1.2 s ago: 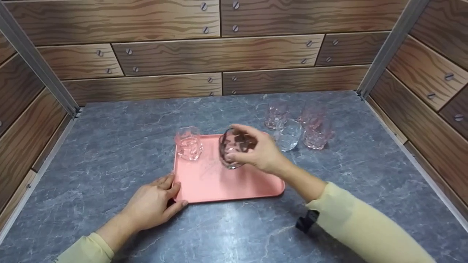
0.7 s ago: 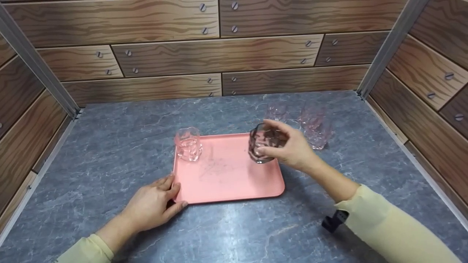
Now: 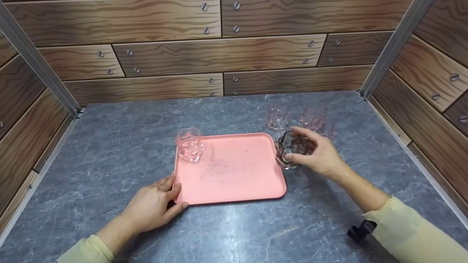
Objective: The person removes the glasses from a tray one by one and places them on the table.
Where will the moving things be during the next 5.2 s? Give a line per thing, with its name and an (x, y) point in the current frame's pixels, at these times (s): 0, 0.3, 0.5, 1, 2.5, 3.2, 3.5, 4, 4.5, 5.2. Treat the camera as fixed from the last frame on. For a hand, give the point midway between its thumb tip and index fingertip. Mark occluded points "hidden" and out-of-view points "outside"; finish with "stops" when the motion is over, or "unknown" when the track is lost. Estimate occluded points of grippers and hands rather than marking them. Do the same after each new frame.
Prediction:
dark gray faceted glass: (292, 150) (296, 153) (297, 155) (298, 159) stops
right hand: (293, 146) (298, 149) (300, 152) (300, 155) (303, 154) (260, 127) (228, 125) (205, 131) (195, 139) (197, 140)

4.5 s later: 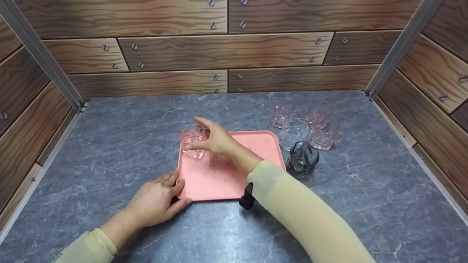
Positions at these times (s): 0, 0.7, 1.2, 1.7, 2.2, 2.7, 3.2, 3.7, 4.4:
pale pink faceted glass: (193, 141) (197, 141) (216, 128) (261, 124) (313, 127) (335, 133) (344, 142) (338, 153) (335, 157)
right hand: (199, 135) (202, 136) (220, 124) (263, 120) (309, 120) (336, 128) (345, 136) (341, 148) (340, 153)

